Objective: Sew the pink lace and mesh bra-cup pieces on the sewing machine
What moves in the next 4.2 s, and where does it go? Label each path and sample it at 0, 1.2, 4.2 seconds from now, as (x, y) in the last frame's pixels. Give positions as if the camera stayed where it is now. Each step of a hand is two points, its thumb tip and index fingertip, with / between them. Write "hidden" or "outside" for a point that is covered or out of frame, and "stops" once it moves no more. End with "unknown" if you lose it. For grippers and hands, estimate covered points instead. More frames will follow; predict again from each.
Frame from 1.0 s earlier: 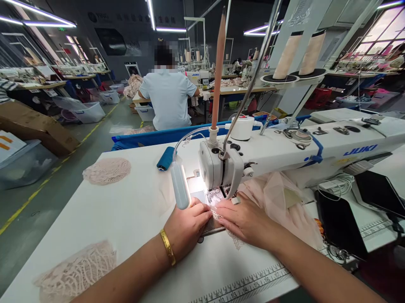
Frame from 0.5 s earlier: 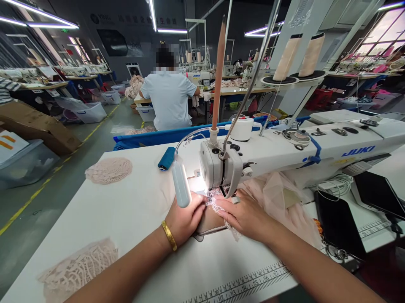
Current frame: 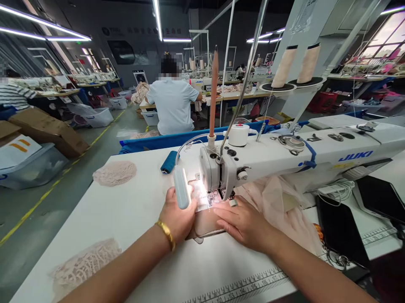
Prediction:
pink lace and mesh bra-cup piece: (197, 194) (205, 210) (111, 200)
pink lace and mesh bra-cup piece: (86, 267) (86, 267) (93, 288)
left hand: (194, 206)/(195, 212) (209, 225)/(215, 228) (111, 255)/(111, 257)

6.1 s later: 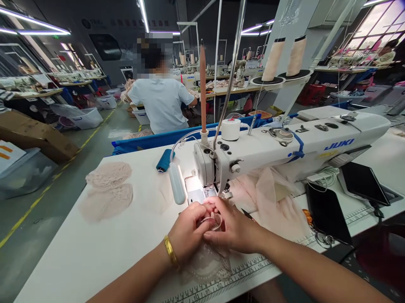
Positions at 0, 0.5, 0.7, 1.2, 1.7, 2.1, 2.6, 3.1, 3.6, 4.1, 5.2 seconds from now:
pink lace and mesh bra-cup piece: (209, 252) (207, 242) (207, 241) (209, 241) (209, 242) (209, 242) (212, 241) (213, 234) (215, 226) (216, 222) (213, 202)
left hand: (213, 216)/(204, 225) (211, 213)/(204, 216) (211, 211)/(207, 218) (211, 211)/(209, 214) (211, 212)/(209, 206) (210, 208)/(205, 216) (208, 211)/(212, 215) (208, 212)/(212, 206) (210, 211)/(212, 203) (210, 222)/(215, 212) (201, 209)/(203, 213)
right hand: (208, 233)/(205, 206) (210, 218)/(212, 210) (212, 216)/(215, 216) (213, 209)/(216, 215) (213, 209)/(215, 215) (213, 207)/(215, 213) (213, 204)/(215, 211) (217, 203)/(215, 210) (218, 198)/(212, 203) (223, 215)/(217, 217) (217, 202)/(213, 205)

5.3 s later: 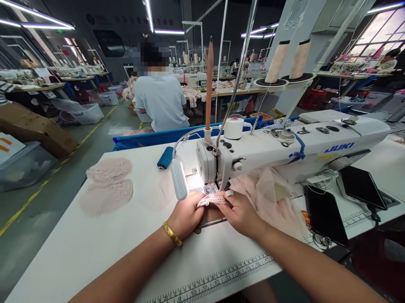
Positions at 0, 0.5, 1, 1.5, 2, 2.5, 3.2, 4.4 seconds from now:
left hand: (201, 203)/(202, 210) (205, 199)/(206, 207) (205, 199)/(206, 209) (204, 200)/(205, 208) (207, 202)/(205, 213) (207, 203)/(206, 213) (212, 211)/(203, 219) (205, 212)/(213, 220)
right hand: (217, 199)/(212, 201) (218, 197)/(214, 201) (217, 199)/(211, 201) (216, 201)/(210, 202) (218, 197)/(214, 200) (218, 198)/(215, 201) (218, 200)/(215, 204) (219, 209)/(218, 215)

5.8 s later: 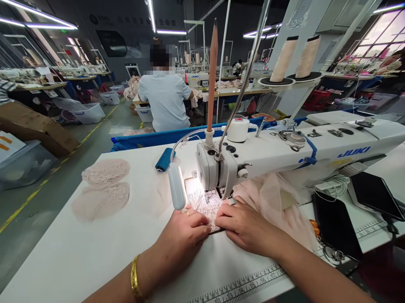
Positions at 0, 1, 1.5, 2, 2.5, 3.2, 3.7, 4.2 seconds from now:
pink lace and mesh bra-cup piece: (206, 208) (202, 197) (201, 194) (207, 230) (215, 230) (215, 219) (211, 213) (206, 205)
left hand: (204, 227)/(213, 236) (197, 218)/(209, 224) unknown
right hand: (227, 226)/(218, 230) (226, 214)/(214, 215) (223, 209)/(211, 205) (222, 216)/(215, 222) (226, 218)/(223, 226) (228, 208)/(226, 217) (225, 219)/(219, 227) (226, 217)/(216, 222)

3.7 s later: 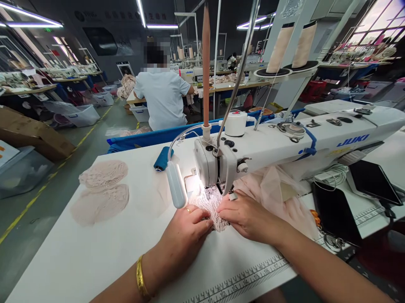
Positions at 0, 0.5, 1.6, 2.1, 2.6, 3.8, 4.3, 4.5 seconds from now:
pink lace and mesh bra-cup piece: (212, 210) (207, 202) (198, 186) (190, 188) (198, 208) (197, 247) (197, 244) (198, 242)
left hand: (209, 224)/(216, 229) (203, 218)/(214, 221) (203, 205)/(203, 197) (191, 200)/(200, 196) unknown
right hand: (227, 214)/(221, 222) (228, 212)/(218, 218) (230, 204)/(213, 197) (220, 215)/(207, 216) (221, 215)/(209, 219) (219, 222)/(216, 231) (214, 219)/(213, 216) (216, 217)/(213, 214)

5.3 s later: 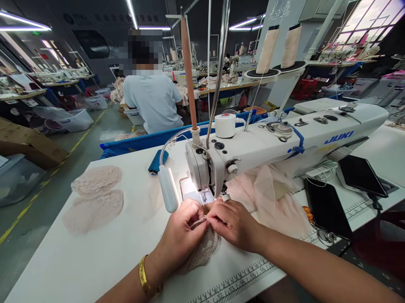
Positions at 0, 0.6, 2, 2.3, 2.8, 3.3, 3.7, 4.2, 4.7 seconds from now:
pink lace and mesh bra-cup piece: (201, 244) (200, 244) (201, 245) (201, 241) (202, 241) (199, 236) (198, 233) (203, 223) (200, 205)
left hand: (205, 220)/(200, 227) (203, 218)/(199, 220) (205, 216)/(202, 224) (201, 211)/(195, 219) (199, 217)/(206, 221) (198, 212)/(207, 213) (199, 208)/(206, 211) (207, 222)/(207, 209) (193, 210)/(200, 210)
right hand: (211, 216)/(214, 225) (210, 217)/(213, 224) (212, 212)/(215, 220) (209, 205)/(210, 213) (210, 207)/(209, 214) (215, 206)/(212, 214) (216, 204)/(212, 213) (219, 209)/(210, 212) (212, 205)/(207, 209)

